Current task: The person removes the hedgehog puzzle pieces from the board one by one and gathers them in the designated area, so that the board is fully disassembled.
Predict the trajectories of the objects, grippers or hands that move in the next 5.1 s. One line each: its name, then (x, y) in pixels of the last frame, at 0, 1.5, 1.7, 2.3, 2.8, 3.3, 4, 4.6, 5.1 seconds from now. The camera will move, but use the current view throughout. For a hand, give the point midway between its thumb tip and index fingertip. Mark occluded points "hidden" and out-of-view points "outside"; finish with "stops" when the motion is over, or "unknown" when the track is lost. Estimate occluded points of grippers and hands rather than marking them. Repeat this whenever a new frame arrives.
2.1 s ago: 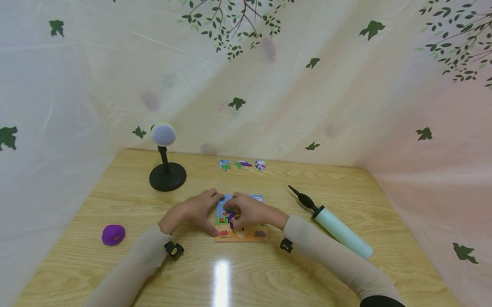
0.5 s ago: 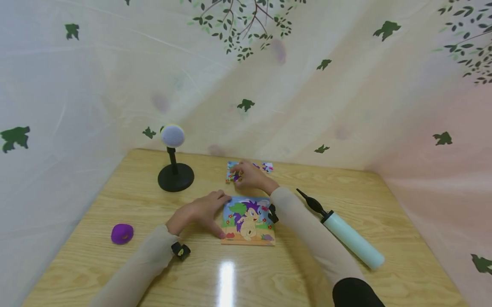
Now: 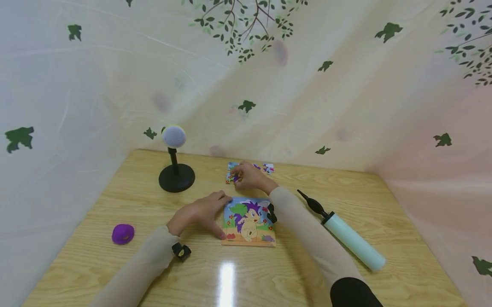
right hand: (234, 180) (244, 193) (248, 204) (250, 219) stops

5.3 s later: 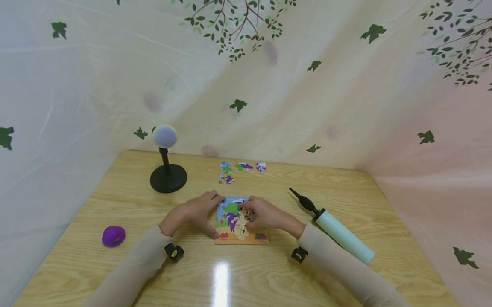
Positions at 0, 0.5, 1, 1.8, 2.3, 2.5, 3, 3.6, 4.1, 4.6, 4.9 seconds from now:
jigsaw piece with beige hedgehog body: (242, 218) (243, 212) (245, 189) (242, 182) stops
right hand: (242, 216) (244, 209) (246, 187) (244, 180) stops

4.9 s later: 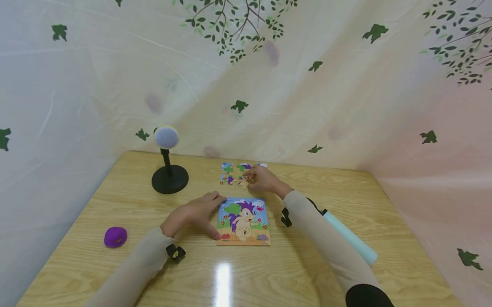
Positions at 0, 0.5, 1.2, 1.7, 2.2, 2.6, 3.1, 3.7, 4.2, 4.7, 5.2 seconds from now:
blue-green jigsaw piece with flowers: (259, 221) (259, 221) (259, 221) (259, 221) (259, 220) (259, 220) (258, 219) (259, 219) (259, 217) (260, 203) (263, 182)
right hand: (247, 181) (250, 187) (256, 212) (256, 220) (256, 220) (256, 220) (256, 220) (257, 220) (258, 218) (261, 203) (264, 184)

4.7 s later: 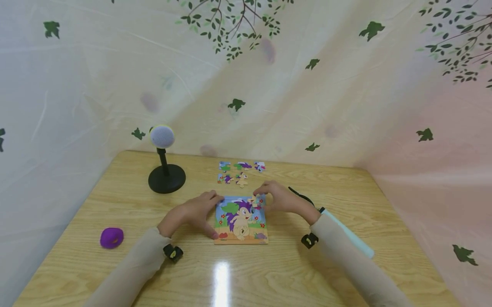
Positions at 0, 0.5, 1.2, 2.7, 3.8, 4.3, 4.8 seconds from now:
blue-green jigsaw piece with flowers: (258, 202) (260, 181) stops
right hand: (259, 202) (261, 182) (262, 179) (262, 181) (262, 180) (259, 179) (246, 195)

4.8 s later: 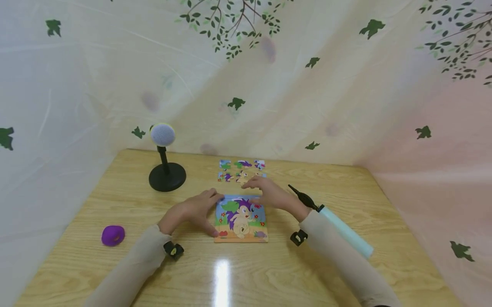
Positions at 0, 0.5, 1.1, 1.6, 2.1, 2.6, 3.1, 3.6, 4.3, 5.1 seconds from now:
right hand: (246, 194) (230, 222) (227, 229) stops

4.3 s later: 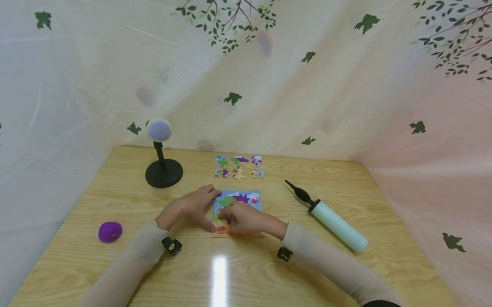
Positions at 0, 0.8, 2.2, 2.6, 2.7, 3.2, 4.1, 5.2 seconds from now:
orange corner jigsaw piece with red patch: (221, 227) (222, 226) (223, 229) (222, 229) (222, 229) (222, 229) (227, 215) (221, 185)
right hand: (224, 225) (223, 225) (223, 229) (224, 229) (224, 229) (224, 229) (230, 214) (223, 187)

